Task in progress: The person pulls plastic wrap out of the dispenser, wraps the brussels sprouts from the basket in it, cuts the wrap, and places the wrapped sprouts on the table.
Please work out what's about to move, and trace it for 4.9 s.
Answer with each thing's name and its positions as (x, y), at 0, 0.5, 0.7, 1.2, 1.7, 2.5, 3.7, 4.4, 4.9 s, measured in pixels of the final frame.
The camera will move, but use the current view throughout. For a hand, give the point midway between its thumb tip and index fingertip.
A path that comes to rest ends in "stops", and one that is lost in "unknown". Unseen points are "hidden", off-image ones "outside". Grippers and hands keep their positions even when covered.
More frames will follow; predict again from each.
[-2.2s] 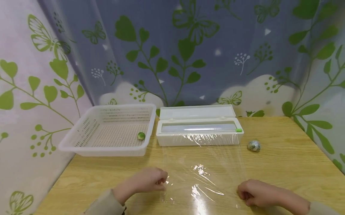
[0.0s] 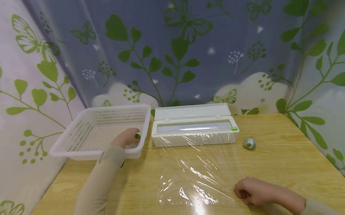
green brussels sprout: (137, 137) (136, 138) (136, 138) (134, 137) (136, 121) (181, 146) (200, 184) stops
left hand: (142, 134) (140, 136) (139, 138) (137, 136) (140, 121) (183, 148) (200, 181) (181, 197) (176, 188)
right hand: (241, 196) (240, 196) (240, 196) (240, 195) (240, 196) (241, 195) (237, 200) (236, 186) (232, 174)

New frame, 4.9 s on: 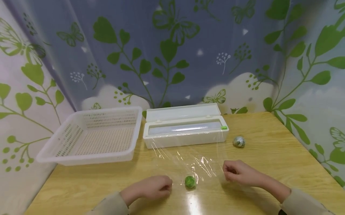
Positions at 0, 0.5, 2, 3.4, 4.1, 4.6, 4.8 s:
green brussels sprout: (190, 182) (188, 175) (186, 166) (186, 167) (185, 164) (185, 160) (185, 158)
sheet of clear plastic wrap: (190, 166) (189, 162) (187, 158) (187, 158) (185, 150) stops
left hand: (168, 188) (164, 174) (154, 168) (180, 168) (185, 163) (183, 156) (181, 156)
right hand: (222, 171) (220, 166) (216, 160) (198, 164) (188, 162) (186, 158) (186, 157)

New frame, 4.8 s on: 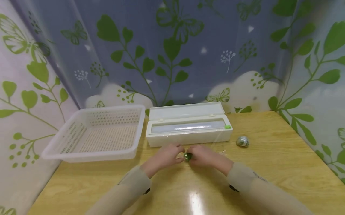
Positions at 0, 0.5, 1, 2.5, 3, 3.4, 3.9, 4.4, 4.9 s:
sheet of clear plastic wrap: (188, 149) (185, 150) (188, 150) (211, 150) stops
left hand: (184, 155) (175, 158) (171, 157) (173, 149) (192, 137) (210, 127) (225, 125) (226, 128) (223, 127)
right hand: (188, 156) (188, 154) (210, 155) (226, 127) (221, 124) stops

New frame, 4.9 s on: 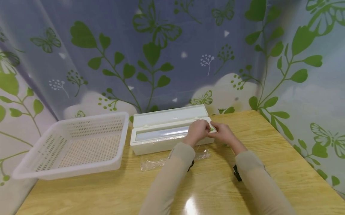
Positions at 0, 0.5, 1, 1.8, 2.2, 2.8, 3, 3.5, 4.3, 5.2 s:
green slide cutter tab: (210, 130) (207, 130) (199, 131) (189, 133) (180, 134) (173, 135) (171, 136) (158, 137) (147, 139) (134, 141)
left hand: (208, 129) (204, 129) (197, 131) (187, 133) (178, 134) (172, 135) (170, 136) (158, 138) (143, 137) (128, 138)

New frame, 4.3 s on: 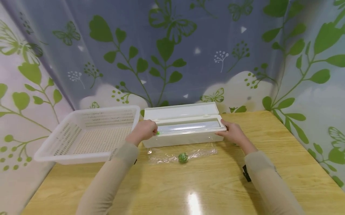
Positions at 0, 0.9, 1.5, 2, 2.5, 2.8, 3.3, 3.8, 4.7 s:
green slide cutter tab: (157, 133) (145, 134) stops
left hand: (153, 131) (139, 131) (147, 133) (165, 129) (171, 134) (167, 141) (159, 151) (157, 161) (169, 150)
right hand: (216, 125) (215, 125) (214, 129) (214, 131) (218, 137) (220, 137) (219, 142) (216, 147) (202, 145)

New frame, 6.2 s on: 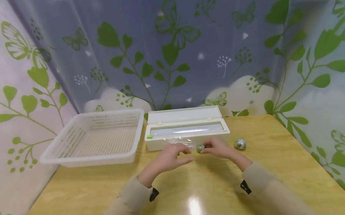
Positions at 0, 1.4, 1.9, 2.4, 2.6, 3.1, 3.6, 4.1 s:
green brussels sprout: (200, 149) (187, 169) (186, 167) (186, 162) (186, 164) (189, 168) (190, 170) (189, 171)
sheet of clear plastic wrap: (194, 146) (187, 175) (183, 174) (184, 159) (184, 159) (187, 159) (193, 162) (193, 165)
left hand: (191, 154) (183, 170) (181, 166) (179, 159) (185, 161) (187, 161) (189, 163) (187, 166)
right hand: (200, 150) (191, 168) (188, 167) (189, 161) (189, 163) (187, 162) (189, 166) (189, 165)

